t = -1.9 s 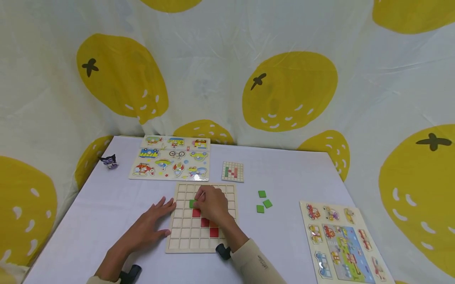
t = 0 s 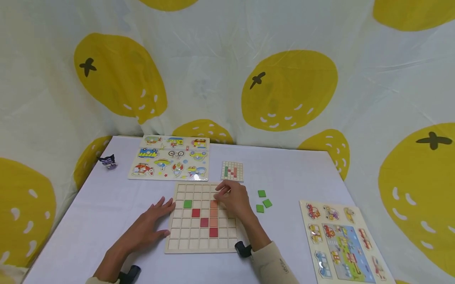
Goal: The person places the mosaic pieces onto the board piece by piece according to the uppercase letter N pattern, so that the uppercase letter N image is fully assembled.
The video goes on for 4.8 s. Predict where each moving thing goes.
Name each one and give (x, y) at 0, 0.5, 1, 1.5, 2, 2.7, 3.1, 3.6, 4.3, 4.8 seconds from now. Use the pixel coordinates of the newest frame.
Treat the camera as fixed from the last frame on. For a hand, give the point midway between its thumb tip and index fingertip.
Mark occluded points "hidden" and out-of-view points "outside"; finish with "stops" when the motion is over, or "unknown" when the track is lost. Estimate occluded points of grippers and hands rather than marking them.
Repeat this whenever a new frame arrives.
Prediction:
green square tile: (262, 193) (262, 193) (262, 193) (260, 193) (251, 196) (229, 202) (211, 205) (194, 210) (187, 213) (187, 213)
right hand: (220, 194) (242, 192) (264, 191) (266, 195) (258, 197) (233, 200) (216, 204) (199, 210) (192, 213) (201, 206)

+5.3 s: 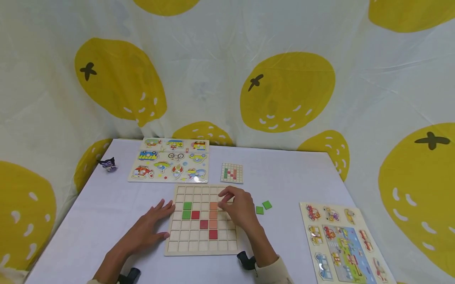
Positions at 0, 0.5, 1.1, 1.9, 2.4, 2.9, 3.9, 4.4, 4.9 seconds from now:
green square tile: (259, 211) (260, 210) (260, 210) (256, 213) (242, 214) (222, 215) (190, 222) (185, 225) (185, 225)
right hand: (223, 201) (245, 203) (262, 209) (260, 215) (247, 215) (227, 215) (196, 221) (191, 224) (198, 217)

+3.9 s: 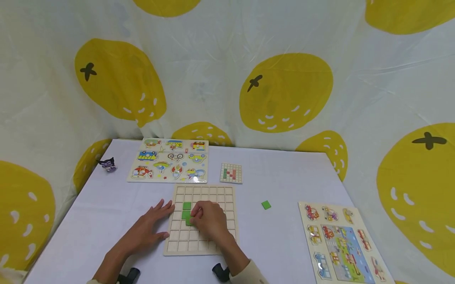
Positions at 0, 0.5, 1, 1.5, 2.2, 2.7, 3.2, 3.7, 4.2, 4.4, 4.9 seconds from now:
green square tile: (266, 205) (266, 205) (266, 205) (266, 205) (266, 205) (266, 203) (260, 207) (246, 218) (232, 217) (223, 219) (198, 229)
right hand: (196, 220) (191, 224) (197, 217) (228, 202) (265, 201) (272, 204) (265, 209) (253, 216) (238, 215) (230, 217) (205, 228)

